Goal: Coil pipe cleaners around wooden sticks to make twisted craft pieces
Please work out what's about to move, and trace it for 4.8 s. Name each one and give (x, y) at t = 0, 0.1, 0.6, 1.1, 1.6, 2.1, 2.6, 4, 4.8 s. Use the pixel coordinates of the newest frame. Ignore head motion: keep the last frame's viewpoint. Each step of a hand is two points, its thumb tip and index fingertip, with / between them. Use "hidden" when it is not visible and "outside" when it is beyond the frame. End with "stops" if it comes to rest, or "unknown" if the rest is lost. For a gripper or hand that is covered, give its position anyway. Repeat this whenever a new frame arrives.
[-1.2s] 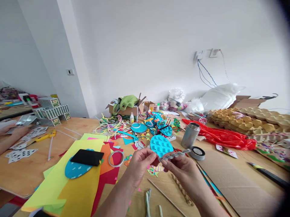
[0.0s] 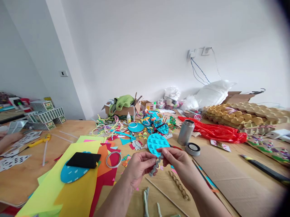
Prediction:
coiled gray pipe cleaner: (155, 166) (155, 166) (153, 166) (151, 170) (156, 163) (156, 163) (154, 166) (158, 159) (185, 181)
left hand: (158, 158)/(157, 158) (158, 158)/(155, 158) (159, 159)/(156, 158) (160, 160)/(160, 161) (164, 162)/(161, 166) (160, 160)/(158, 162) (160, 160)/(159, 163) (149, 149)/(148, 148) (151, 154)/(151, 152)
right hand: (163, 149)/(157, 152) (163, 149)/(157, 152) (163, 149)/(158, 150) (158, 155)/(160, 162) (158, 155)/(160, 164) (160, 152)/(160, 158) (160, 152)/(161, 158) (163, 168)/(166, 175) (182, 183)/(181, 179)

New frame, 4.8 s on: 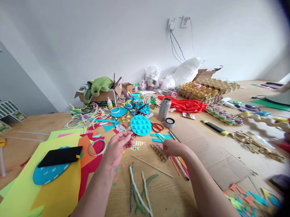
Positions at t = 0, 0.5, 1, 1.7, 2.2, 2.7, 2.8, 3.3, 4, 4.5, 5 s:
coiled gray pipe cleaner: (162, 151) (159, 156) (153, 164) stops
gray pipe cleaner: (132, 189) (132, 189) (132, 189) (132, 189) (132, 189) (128, 208) (128, 209) (126, 211) (127, 212) (124, 202) (121, 183)
green pipe cleaner: (145, 189) (145, 189) (145, 189) (138, 200) outside outside stops
left hand: (132, 136)/(133, 134) (131, 135)/(132, 133) (130, 135)/(131, 132) (129, 137)/(130, 133) (134, 140)/(136, 138) (135, 141)/(138, 141) (135, 141)/(138, 141) (136, 142)/(138, 141) (136, 142)/(139, 141) (136, 141)/(139, 141) (140, 145)/(141, 144)
right hand: (161, 151)/(160, 148) (152, 157)/(152, 159) (145, 176)/(145, 181) (154, 181)/(151, 182) (147, 198)/(147, 201) (137, 178)/(134, 182) (135, 177)/(134, 182) (134, 177)/(128, 180) (135, 179)/(127, 182) (141, 178)/(139, 181) (143, 161)/(139, 165)

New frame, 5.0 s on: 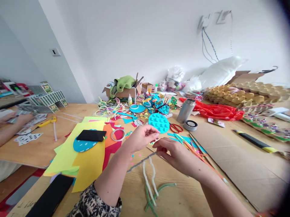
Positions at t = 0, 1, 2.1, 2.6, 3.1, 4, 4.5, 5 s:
gray pipe cleaner: (142, 162) (149, 151) (146, 136) (142, 132) (144, 134) (162, 133) (167, 145) (178, 131)
wooden stick: (159, 156) (159, 156) (159, 156) (159, 156) (167, 160) (170, 132) (178, 128) (164, 122)
left hand: (161, 135)/(161, 135) (166, 139)/(164, 144) (147, 121)/(147, 121) (139, 119)/(142, 118) (144, 120)/(146, 120) (161, 134)/(160, 140) (165, 137)/(166, 138) (162, 129)/(163, 131)
right hand: (161, 151)/(158, 153) (163, 134)/(164, 140) (146, 148)/(151, 156) (163, 142)/(162, 146) (162, 157)/(164, 156) (172, 132)/(168, 132) (167, 130)/(166, 134) (190, 123)/(190, 125)

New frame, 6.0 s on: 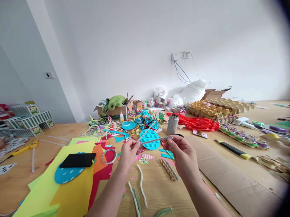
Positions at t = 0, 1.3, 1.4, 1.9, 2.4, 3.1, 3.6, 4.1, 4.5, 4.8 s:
gray pipe cleaner: (155, 140) (153, 140) (153, 140) (153, 151) (185, 151) (172, 158) (160, 150) (158, 147) stops
wooden stick: (145, 133) (143, 130) (143, 130) (157, 139) (164, 143) (151, 149) (150, 151) stops
left hand: (142, 141)/(140, 146) (137, 139)/(136, 143) (137, 138)/(136, 143) (150, 147)/(149, 151) (156, 151)/(156, 157) (155, 150)/(153, 151) (154, 151)/(156, 145) stops
right hand: (169, 140)/(169, 138) (168, 139)/(168, 144) (169, 138)/(168, 143) (154, 152)/(154, 159) (180, 134)/(175, 134) (167, 139)/(161, 149) (157, 145)/(156, 152) (156, 147)/(155, 148) stops

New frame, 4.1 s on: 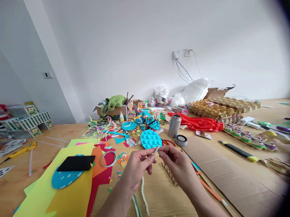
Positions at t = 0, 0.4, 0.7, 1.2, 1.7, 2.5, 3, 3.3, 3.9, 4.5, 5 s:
gray pipe cleaner: (160, 151) (160, 151) (159, 151) (161, 154) (159, 154) (156, 157) stops
wooden stick: (151, 155) (151, 155) (151, 156) (139, 169) (140, 168) (147, 167) stops
left hand: (156, 156)/(158, 150) (156, 155)/(158, 148) (156, 156)/(157, 147) (157, 158)/(165, 152) (156, 157)/(162, 150) (154, 154)/(157, 159) (156, 158)/(156, 156) (153, 153)/(157, 157) (155, 155)/(154, 159) (157, 156)/(156, 156) (156, 156)/(156, 159)
right hand: (158, 151)/(156, 153) (159, 152)/(158, 153) (159, 153)/(158, 153) (160, 151)/(159, 162) (159, 152)/(158, 161) (158, 155)/(157, 158) (157, 156)/(157, 161) (159, 156)/(159, 162) (157, 157)/(158, 163) (157, 158)/(156, 165) (157, 159)/(156, 165)

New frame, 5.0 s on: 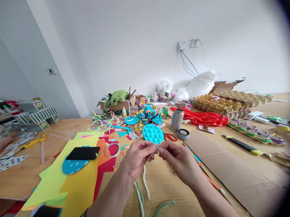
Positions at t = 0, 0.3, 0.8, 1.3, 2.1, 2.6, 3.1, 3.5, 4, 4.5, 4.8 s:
gray pipe cleaner: (159, 146) (158, 145) (156, 149) (169, 161) (170, 164) (157, 149) (157, 146) (157, 146) (159, 146) stops
wooden stick: (150, 157) (149, 156) (130, 160) (137, 160) (147, 153) (137, 158) (146, 152) (145, 152) (140, 158) (146, 155) (148, 155)
right hand: (158, 149)/(157, 154) (158, 148)/(157, 154) (157, 148)/(156, 153) (159, 144)/(162, 154) (157, 148)/(160, 158) (157, 151)/(159, 160) (157, 146)/(158, 154) (157, 146)/(157, 153) (159, 145)/(160, 154) (159, 148)/(161, 155) (159, 148)/(160, 153)

